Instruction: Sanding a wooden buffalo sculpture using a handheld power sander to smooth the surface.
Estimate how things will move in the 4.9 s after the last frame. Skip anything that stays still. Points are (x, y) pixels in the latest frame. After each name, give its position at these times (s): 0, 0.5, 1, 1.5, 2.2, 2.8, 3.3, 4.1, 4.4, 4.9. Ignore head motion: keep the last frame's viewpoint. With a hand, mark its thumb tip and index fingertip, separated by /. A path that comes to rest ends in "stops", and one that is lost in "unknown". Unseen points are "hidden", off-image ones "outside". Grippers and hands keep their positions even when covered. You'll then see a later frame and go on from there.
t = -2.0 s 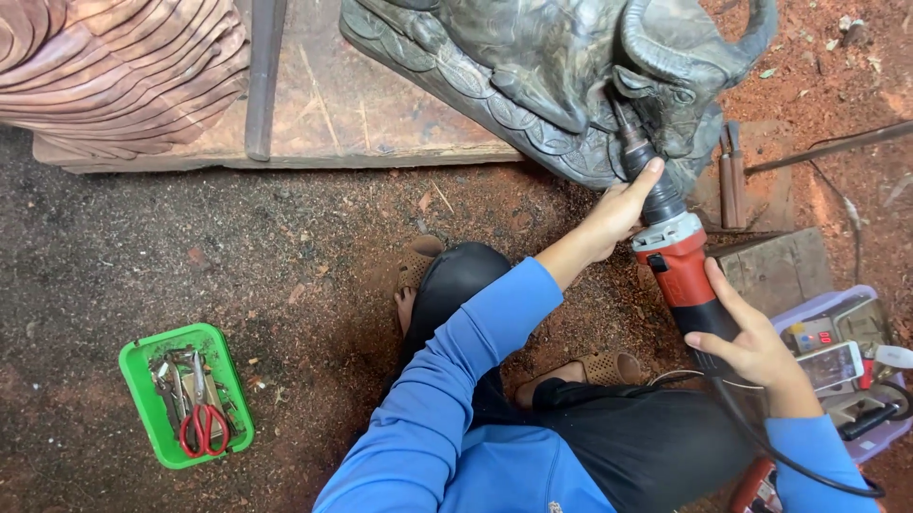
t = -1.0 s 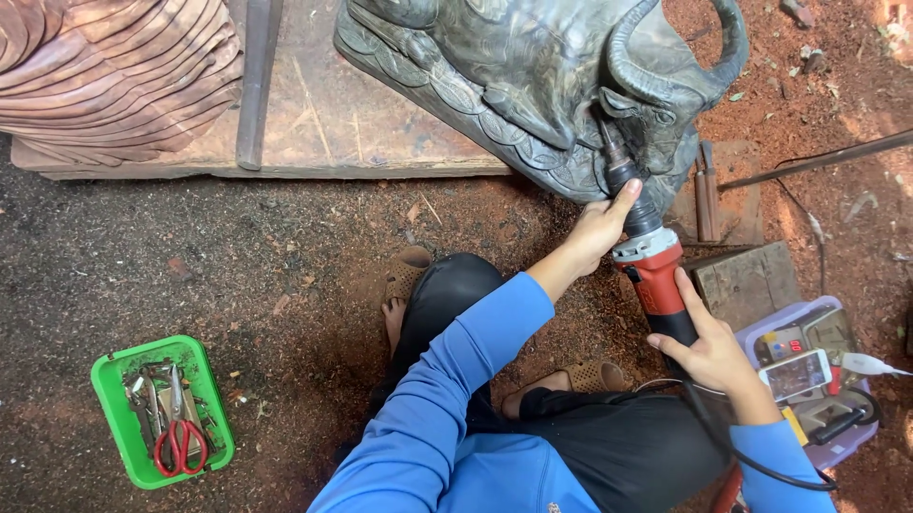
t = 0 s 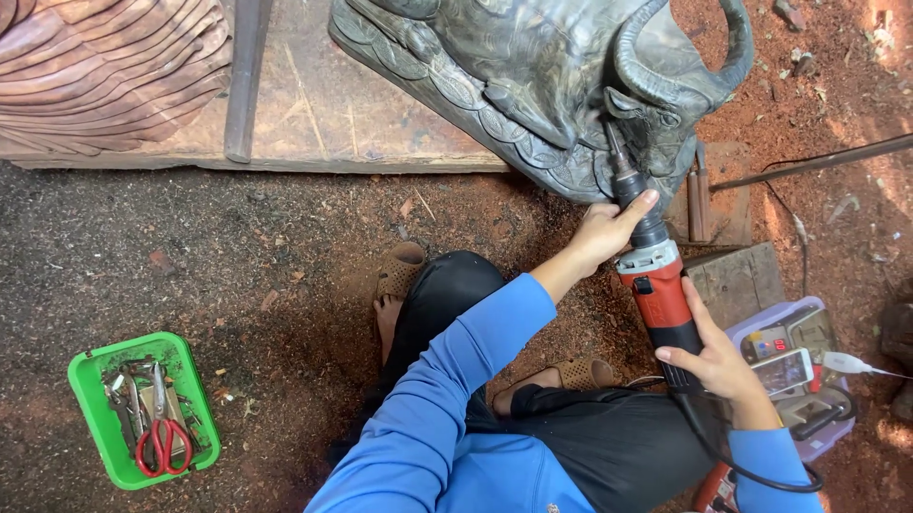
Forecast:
red and black power sander: (649, 264) (634, 267) (600, 287) (591, 298) (589, 291) (602, 295) (597, 292) (549, 319) (524, 296) (503, 248)
left hand: (655, 195)/(644, 233) (657, 200)/(639, 231) (624, 221)/(612, 243) (620, 236)/(608, 250) (638, 232)/(604, 249) (651, 240)/(621, 249) (627, 227)/(613, 241) (578, 261)/(562, 270) (541, 238)/(536, 246) (534, 178)/(518, 175)
right hand: (660, 350)/(685, 277) (633, 356)/(665, 284) (591, 374)/(628, 309) (576, 385)/(616, 323) (556, 376)/(607, 320) (576, 381)/(618, 324) (587, 384)/(615, 320) (533, 400)/(568, 339) (518, 383)/(549, 315) (482, 334)/(530, 268)

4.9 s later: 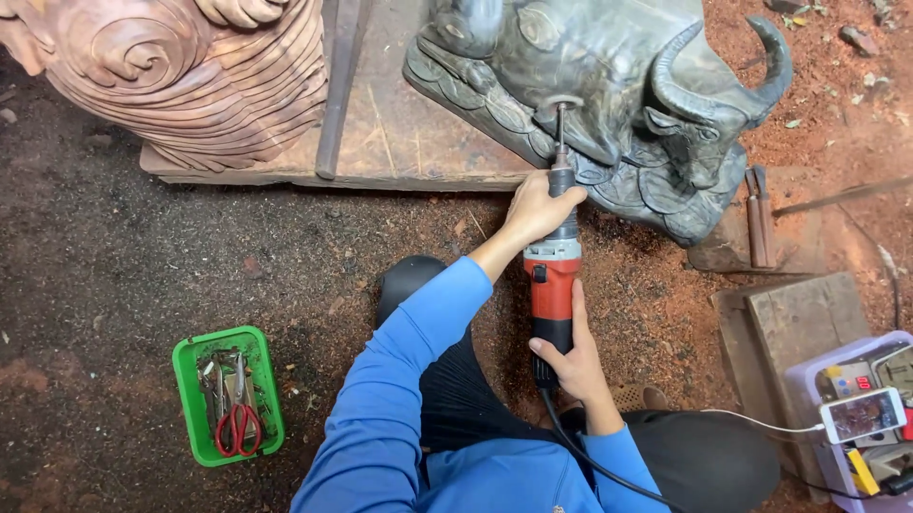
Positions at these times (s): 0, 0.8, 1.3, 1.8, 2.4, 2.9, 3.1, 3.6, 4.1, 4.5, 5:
red and black power sander: (553, 256) (563, 271) (559, 276) (624, 319) (683, 294) (623, 264) (621, 262) (621, 259) (621, 259) (623, 258) (625, 253)
left hand: (584, 191)/(569, 190) (601, 210)/(577, 209) (587, 211)/(566, 215) (600, 219)/(601, 214) (637, 230)/(641, 212) (658, 242)/(648, 219) (657, 240)/(643, 218) (664, 237)/(644, 219) stops
right hand: (532, 336)/(580, 277) (537, 351)/(589, 295) (544, 363)/(589, 297) (552, 392)/(568, 352) (608, 340)/(641, 326) (577, 302)/(610, 288) (571, 294)/(603, 274) stops

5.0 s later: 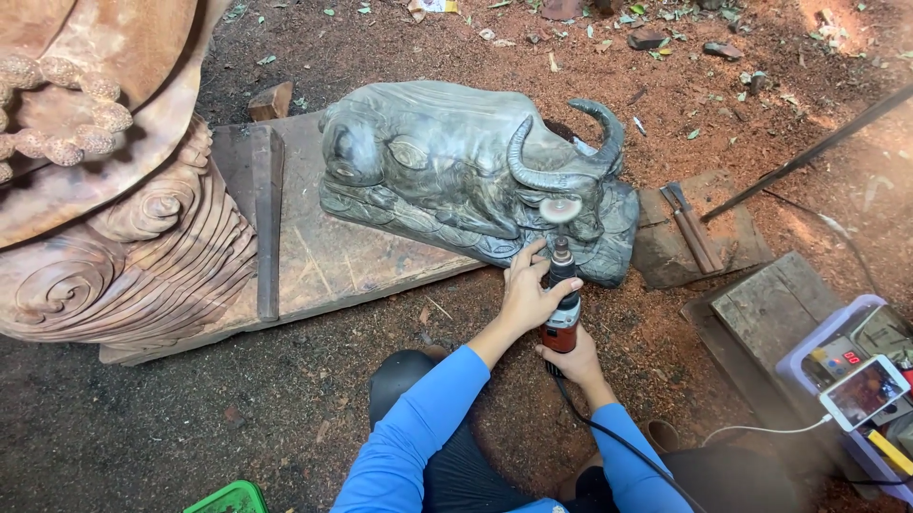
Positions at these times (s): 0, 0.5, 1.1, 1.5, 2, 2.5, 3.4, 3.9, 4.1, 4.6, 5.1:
left hand: (579, 282)/(562, 268) (581, 276)/(563, 258) (571, 270)/(556, 251) (579, 278)/(562, 259) (588, 279)/(568, 262) (594, 285)/(573, 267) (573, 278)/(559, 262) (570, 278)/(556, 260) stops

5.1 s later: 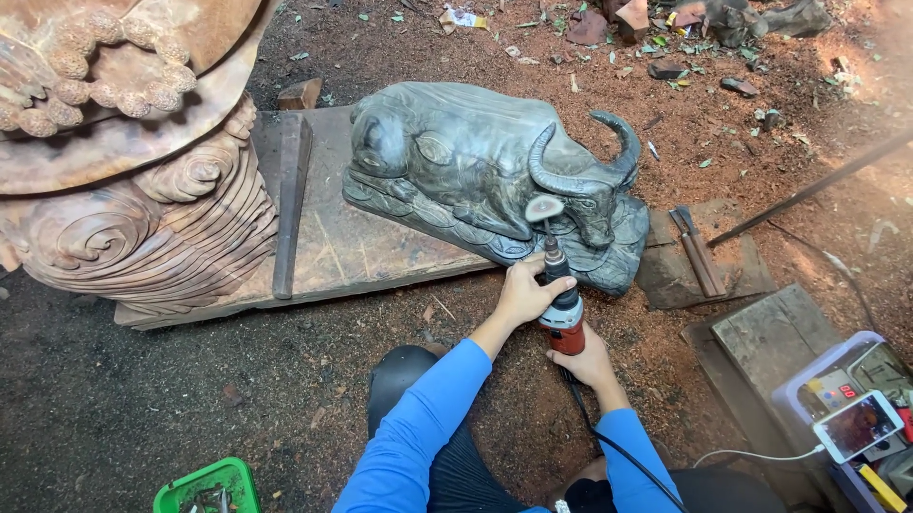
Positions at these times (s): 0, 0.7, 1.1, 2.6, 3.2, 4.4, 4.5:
red and black power sander: (562, 306) (560, 307) (556, 309) (672, 327) (594, 313) (652, 243) (662, 275)
gray-green wooden buffalo sculpture: (489, 172) (489, 172) (489, 172) (489, 174) (485, 172) (513, 177) (514, 180)
left hand: (572, 281)/(564, 269) (570, 280)/(562, 269) (558, 275)/(548, 265) (367, 154)/(343, 153) (375, 105)/(362, 91) (383, 177)/(347, 179) (371, 198)/(339, 193)
right hand: (547, 356)/(561, 327) (547, 354)/(563, 326) (553, 360)/(566, 336) (604, 346)/(630, 334) (551, 332)/(580, 327) (615, 276)/(639, 265) (611, 295)/(637, 287)

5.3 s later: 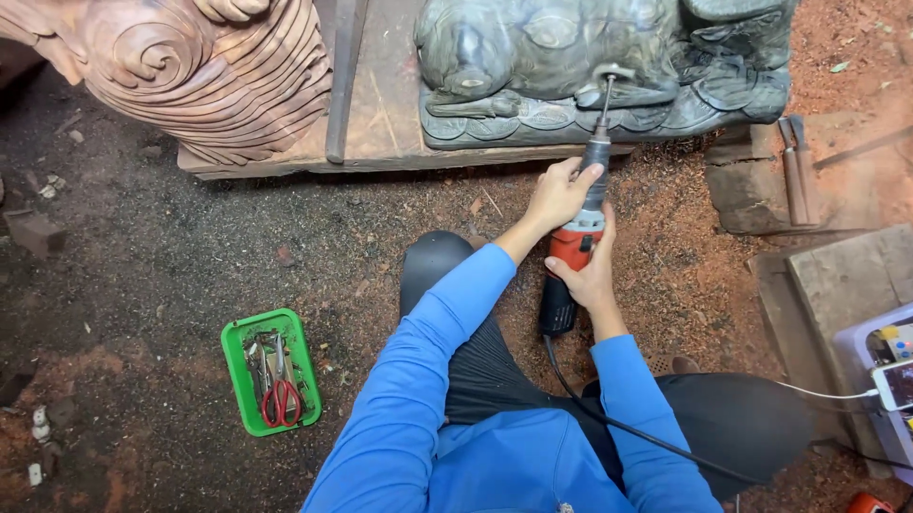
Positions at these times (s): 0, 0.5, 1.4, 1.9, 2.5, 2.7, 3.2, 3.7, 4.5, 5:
red and black power sander: (582, 224) (572, 222) (536, 236) (505, 243) (505, 245) (504, 246) (507, 244) (512, 240) (517, 240) (522, 242)
left hand: (603, 166)/(597, 165) (585, 168)/(580, 163) (544, 191)/(535, 190) (532, 194)/(512, 188) (530, 194)/(513, 187) (528, 197)/(512, 189) (530, 195)/(515, 187) (535, 191)/(511, 146) (520, 193)/(506, 171) (531, 186)/(501, 151)
right hand: (543, 257)/(610, 203) (534, 257)/(593, 197) (508, 272)/(553, 209) (475, 280)/(526, 227) (478, 283)/(528, 226) (479, 285)/(526, 227) (480, 282)/(527, 224) (488, 276)/(538, 218) (504, 275)/(531, 233) (505, 272)/(530, 235)

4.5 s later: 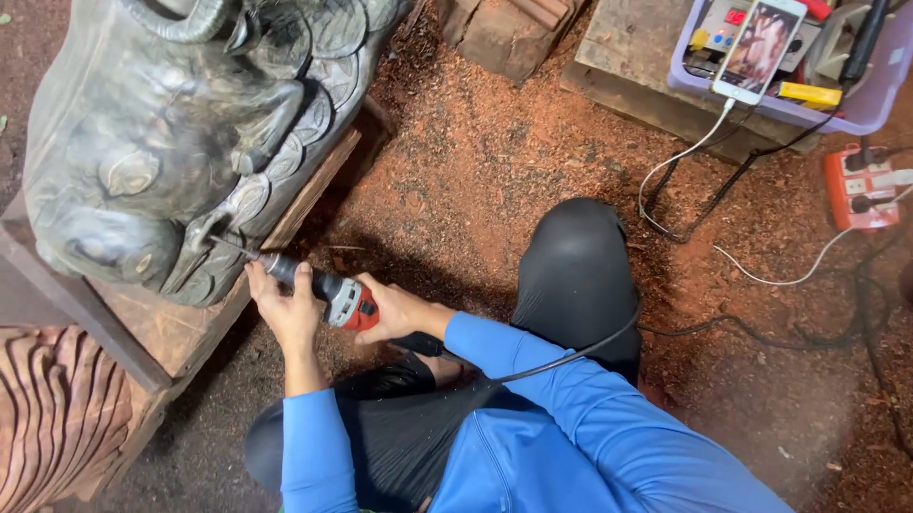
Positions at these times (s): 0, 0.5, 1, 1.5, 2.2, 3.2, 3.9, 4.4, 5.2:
red and black power sander: (344, 302) (347, 301) (344, 293) (361, 282) (391, 205) (392, 206) (392, 207) (393, 208) (401, 206)
left hand: (305, 268)/(280, 262) (304, 258)/(256, 255) (311, 257)/(297, 260) (329, 246)/(317, 250) (344, 184)/(340, 180) (352, 184)/(348, 179) (354, 182)/(348, 176) (355, 184)/(351, 178) (359, 191)/(356, 186)
right hand: (354, 345)/(349, 284) (353, 342)/(348, 288) (348, 332)/(339, 281) (365, 324)/(355, 270) (411, 245)/(391, 187) (410, 245)/(389, 189) (407, 247)/(385, 191) (411, 246)/(389, 189) (424, 242)/(401, 187)

